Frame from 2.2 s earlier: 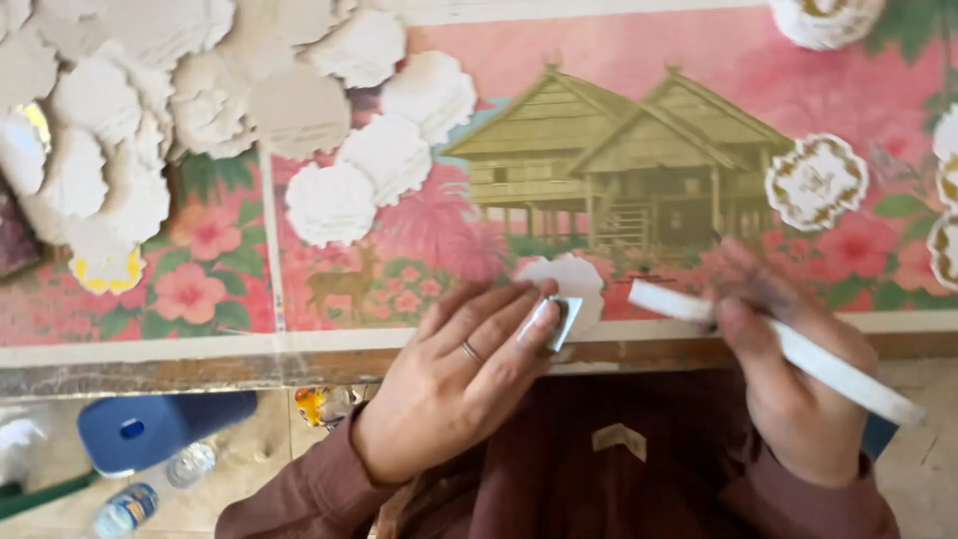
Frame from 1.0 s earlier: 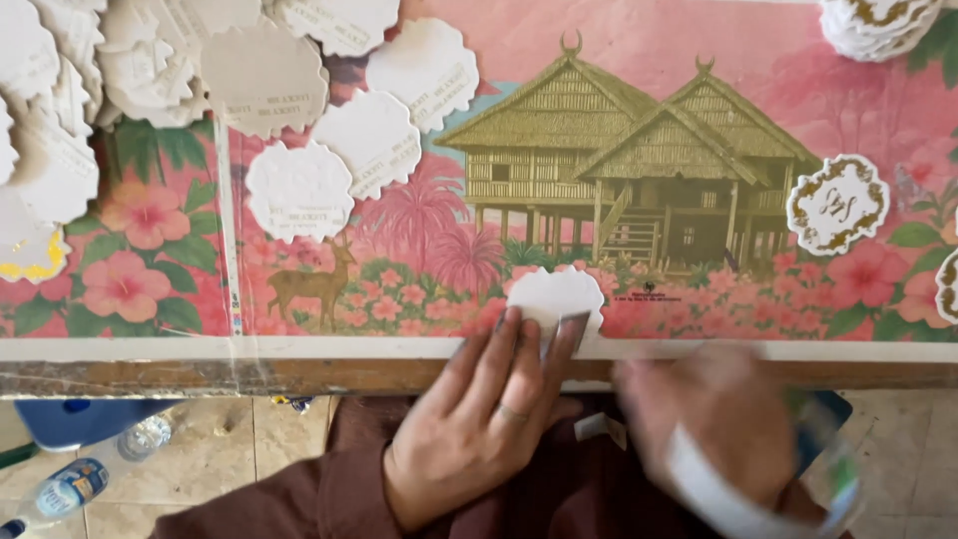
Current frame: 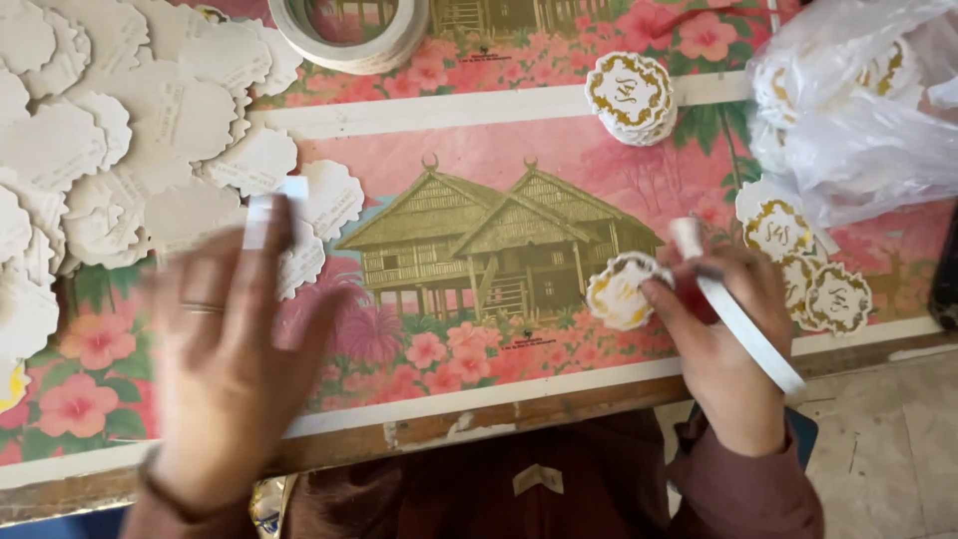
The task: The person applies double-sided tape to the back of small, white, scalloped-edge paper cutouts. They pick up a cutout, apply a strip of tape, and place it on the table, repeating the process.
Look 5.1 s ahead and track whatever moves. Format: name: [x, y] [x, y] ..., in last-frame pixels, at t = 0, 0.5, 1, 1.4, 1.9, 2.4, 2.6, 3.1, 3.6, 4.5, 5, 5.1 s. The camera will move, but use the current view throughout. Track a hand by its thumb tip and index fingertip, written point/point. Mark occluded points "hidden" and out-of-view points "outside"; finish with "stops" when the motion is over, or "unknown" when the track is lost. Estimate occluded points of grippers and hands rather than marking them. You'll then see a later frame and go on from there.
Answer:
thin roll of double-sided tape: [748, 332] [699, 361] [688, 383] [695, 377] [726, 367] [743, 389] [710, 396] [731, 378] [820, 337] [836, 371] [687, 356] [673, 359]
small metal cutter blade: [284, 192] [494, 253] [490, 260] [480, 265] [430, 254] [436, 253] [482, 253] [469, 266] [574, 92] [547, 43] [515, 167] [563, 213]
scalloped paper cutout: [346, 333] [252, 252] stops
gold monogram scalloped cutouts: [627, 290] [560, 348] [546, 347] [561, 340] [598, 315] [622, 305] [589, 328] [616, 311] [716, 256] [722, 244] stops
scalloped paper cutout: hidden hidden hidden hidden hidden hidden hidden hidden hidden [565, 134] [543, 258] [543, 263]
left hand: [352, 280]/[276, 205] [528, 353]/[491, 244] [503, 339]/[489, 254] [503, 337]/[487, 256] [463, 327]/[432, 248] [470, 350]/[438, 256] [519, 352]/[481, 244] [499, 354]/[467, 263] [568, 167]/[576, 77] [556, 122]/[543, 37] [531, 244]/[512, 154] [572, 292]/[561, 197]
right hand: [649, 282]/[686, 274] [622, 324]/[613, 328] [588, 348]/[591, 347] [607, 331]/[604, 347] [633, 315]/[635, 328] [662, 314]/[673, 334] [626, 341]/[630, 343] [658, 309]/[649, 327] [735, 255]/[774, 249] [791, 281]/[787, 272] [606, 288]/[617, 300] [598, 283]/[614, 292]

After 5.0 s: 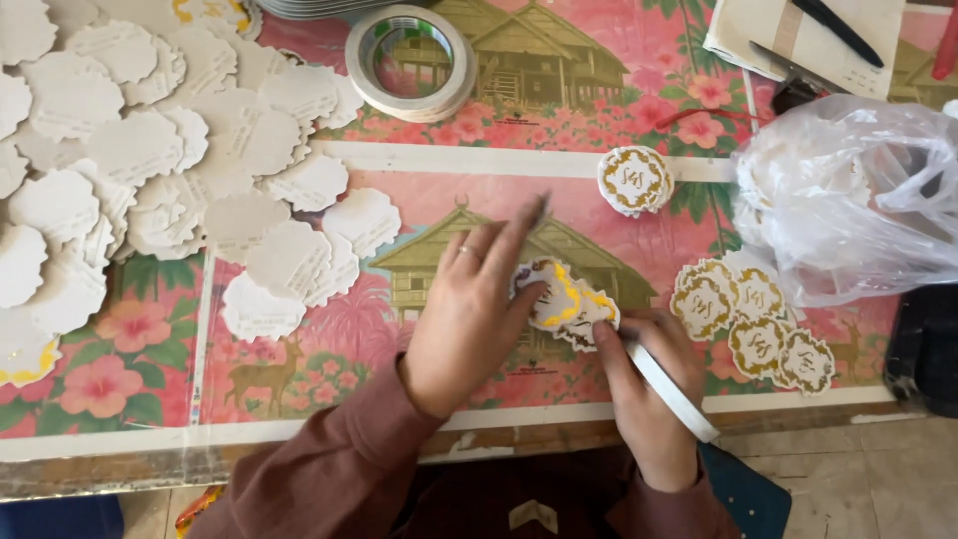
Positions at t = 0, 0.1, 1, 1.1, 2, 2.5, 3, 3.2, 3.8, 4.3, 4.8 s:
thin roll of double-sided tape: [671, 392] [658, 394] [666, 435] [643, 436] [631, 421] [729, 441] [728, 431] [719, 424] [659, 388] [647, 379] [705, 381]
small metal cutter blade: [536, 211] [574, 253] [425, 337] [454, 384] [476, 381] [427, 263] [638, 284] [619, 273] [513, 284] [465, 295] [528, 320]
scalloped paper cutout: [548, 293] [548, 298] [463, 369] [463, 362] [476, 365] [384, 268] stops
scalloped paper cutout: [587, 319] [585, 308] [597, 308] [597, 311] [597, 311] [597, 311] [610, 311] [574, 286] [553, 355] [540, 330] [517, 335]
scalloped paper cutout: hidden hidden hidden hidden hidden hidden hidden hidden [545, 373] [487, 385] hidden
left hand: [541, 279]/[536, 200] [574, 324]/[574, 239] [408, 385]/[402, 331] [416, 430]/[442, 377] [511, 453]/[469, 384] [426, 304]/[428, 252] [596, 311]/[635, 275] [549, 305]/[594, 264] [517, 367]/[508, 283] [472, 386]/[459, 295] [497, 362]/[514, 313]
right hand: [602, 325]/[611, 338] [596, 320]/[609, 330] [594, 376]/[604, 334] [564, 388]/[561, 340] [546, 373]/[560, 342] [680, 380]/[695, 356] [671, 364]/[671, 348] [656, 360]/[654, 343] [572, 364]/[584, 392] [565, 328]/[579, 330] [626, 338]/[622, 307]

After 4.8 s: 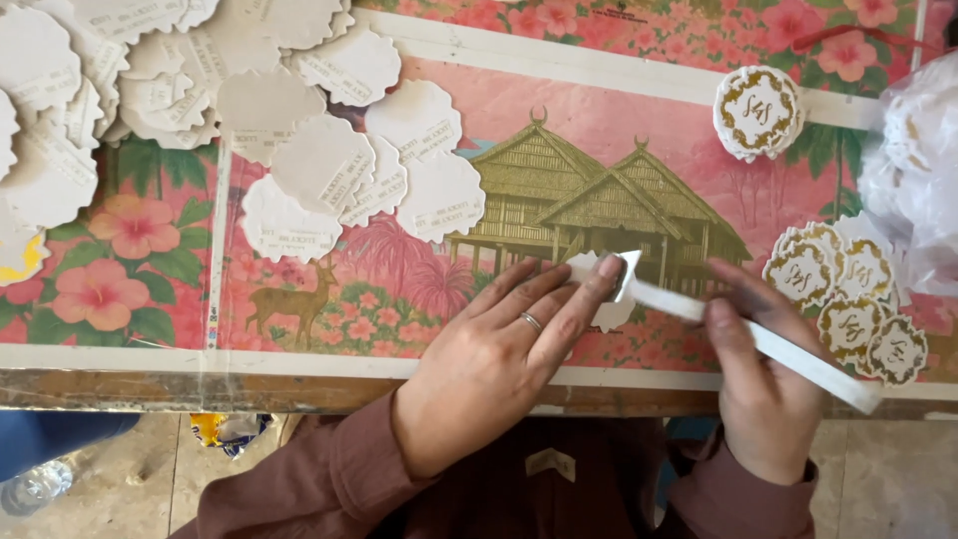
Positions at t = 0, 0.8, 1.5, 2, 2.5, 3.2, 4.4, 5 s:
thin roll of double-sided tape: [811, 368] [793, 360] [828, 425] [837, 433] [773, 397] [784, 402] [737, 400] [740, 348]
small metal cutter blade: [624, 275] [646, 308] [682, 261] [696, 146] [514, 75] [425, 215] [531, 383] [556, 380]
scalloped paper cutout: [602, 290] [604, 289] [620, 274] [524, 203] [406, 117] [347, 132] stops
scalloped paper cutout: hidden hidden hidden [533, 341] [533, 341] [511, 351] [525, 333] [533, 333]
left hand: [573, 320]/[612, 266] [604, 363]/[643, 303] [623, 299]/[689, 247] [571, 206]/[694, 143] [400, 158]/[454, 94] [480, 362]/[417, 208] [486, 413]/[521, 372] [509, 413]/[552, 374]
right hand: [717, 306]/[715, 269] [678, 301]/[699, 265] [740, 345]/[737, 328] [747, 348]/[739, 329] [723, 338]/[711, 295] [705, 333]/[714, 311] [646, 359]/[642, 326] [624, 313]/[639, 274]

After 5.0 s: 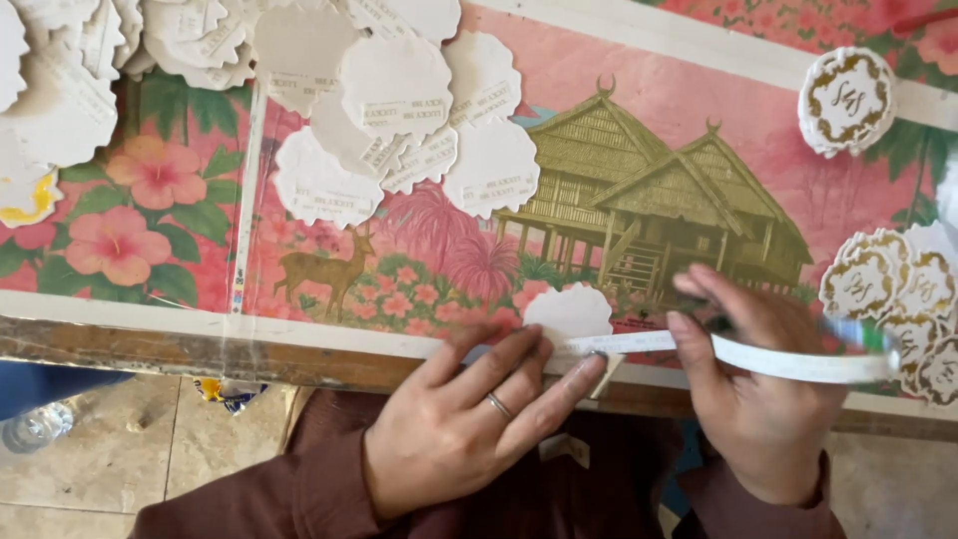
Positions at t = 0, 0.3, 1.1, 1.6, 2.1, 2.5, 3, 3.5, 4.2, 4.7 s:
thin roll of double-sided tape: [808, 356] [775, 459] [897, 410] [917, 406] [800, 410] [802, 411] [828, 387] [838, 403] [865, 401] [857, 383]
small metal cutter blade: [603, 376] [591, 337] outside [921, 102] [705, 189] [666, 149] [678, 161] [674, 142] [700, 171] [705, 182]
stack of gold monogram cutouts: [847, 100] [847, 100] [847, 100] [819, 180] [697, 289] [708, 286] [706, 290] [710, 289] [653, 326] [653, 326]
scalloped paper cutout: [567, 320] [563, 319] [290, 136] [304, 174] stops
left hand: [549, 406]/[599, 369] [595, 419]/[591, 341] [630, 102]/outside [801, 246]/[955, 75] [666, 308]/[718, 171] [673, 275]/[666, 141] [666, 283]/[682, 151] [673, 268]/[673, 136] [696, 291]/[706, 166] [702, 301]/[713, 180]
right hand: [676, 308]/[698, 267] [645, 351]/[643, 362] [842, 320]/[863, 292] [852, 322]/[865, 292] [707, 333]/[761, 296] [735, 335]/[772, 311] [751, 311]/[739, 305] [776, 319]/[784, 302] [769, 320]/[758, 343] [776, 329]/[780, 347]

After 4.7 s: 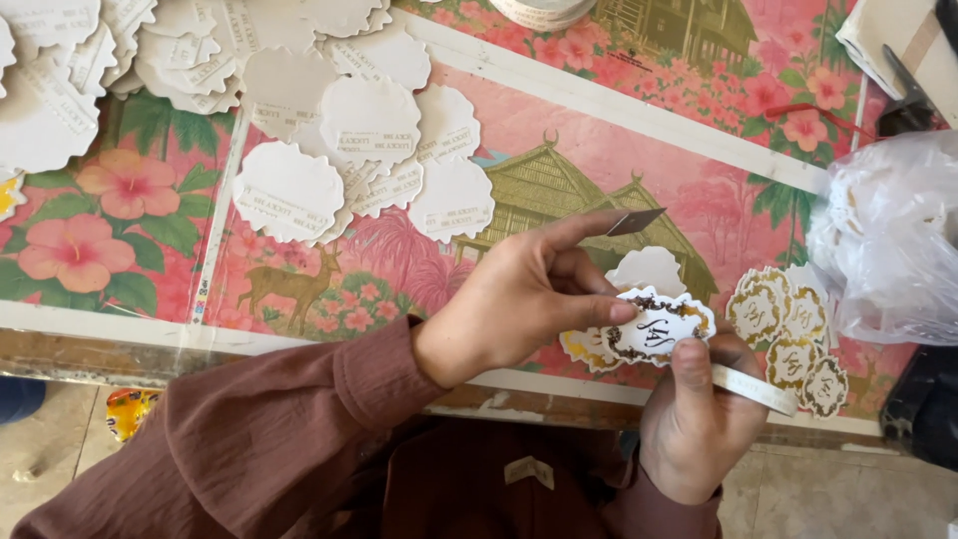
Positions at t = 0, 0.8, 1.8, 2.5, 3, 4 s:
thin roll of double-sided tape: [753, 389] [759, 391] [858, 437] [778, 418] [723, 372] [806, 467]
small metal cutter blade: [635, 222] [634, 215] [601, 194] [612, 200] [631, 183] [611, 349]
stack of gold monogram cutouts: [594, 346] [594, 346] [609, 325] [635, 306] [675, 265] [680, 289]
scalloped paper cutout: [660, 325] [657, 324] [779, 317] [784, 290] stops
scalloped paper cutout: hidden hidden hidden hidden [632, 294] [540, 322]
left hand: [634, 317]/[641, 221] [630, 317]/[644, 213] [587, 279]/[606, 191] [608, 279]/[608, 196] [606, 281]/[634, 170] [531, 342]/[596, 332]
right hand: [692, 345]/[696, 363] [695, 343]/[703, 347] [813, 338]/[833, 362] [743, 342]/[764, 326] [660, 311]/[692, 277] [792, 399]/[804, 380]

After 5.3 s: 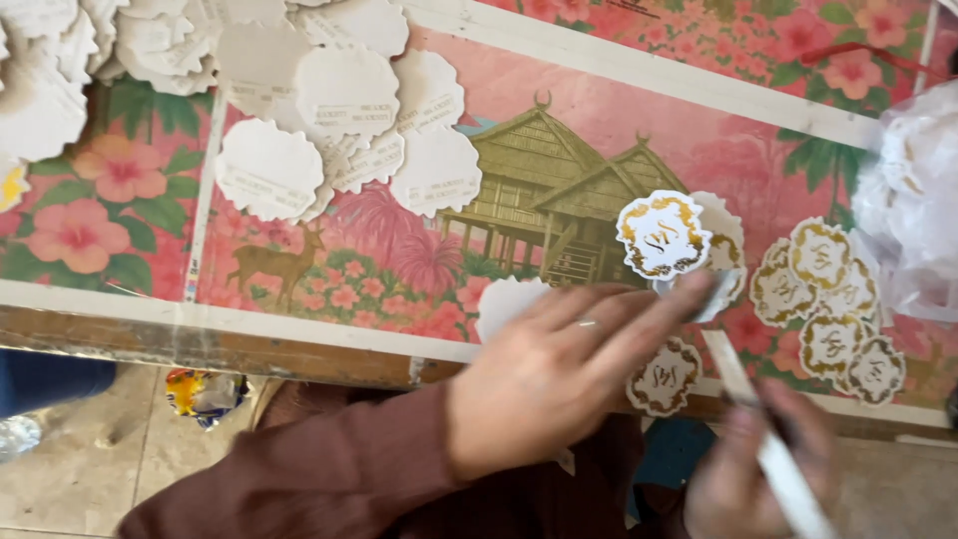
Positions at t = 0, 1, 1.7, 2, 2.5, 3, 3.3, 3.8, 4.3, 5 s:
thin roll of double-sided tape: [790, 487] [655, 405] [673, 483] [782, 483] [788, 436] [747, 414] [714, 416] [740, 441] [678, 415] [724, 528]
small metal cutter blade: [718, 293] [512, 373] [529, 334] [517, 291] [719, 150] [666, 211] [620, 253] [575, 366] [552, 390] [567, 338]
scalloped paper cutout: [513, 308] [506, 307] [516, 309] [488, 269] [417, 227] stops
scalloped paper cutout: [663, 235] [663, 235] [663, 235] [663, 235] [658, 244] [626, 305] [597, 328] [525, 327] [538, 325] [537, 322]
left hand: [637, 338]/[697, 280] [470, 393]/[497, 363] [505, 400]/[530, 333] [505, 371]/[518, 296] [652, 233]/[727, 128] [621, 309]/[675, 201] [589, 333]/[625, 247] [507, 366]/[564, 347] [504, 395]/[538, 376] [527, 380]/[572, 335]
right hand: [751, 410]/[774, 390] [564, 344]/[562, 300] [567, 390]/[574, 430] [751, 432]/[778, 389] [753, 359]/[781, 345] [681, 347]/[704, 306] [611, 334]/[626, 326] [672, 356]/[686, 337] [582, 353]/[576, 308] [622, 513]/[646, 493]

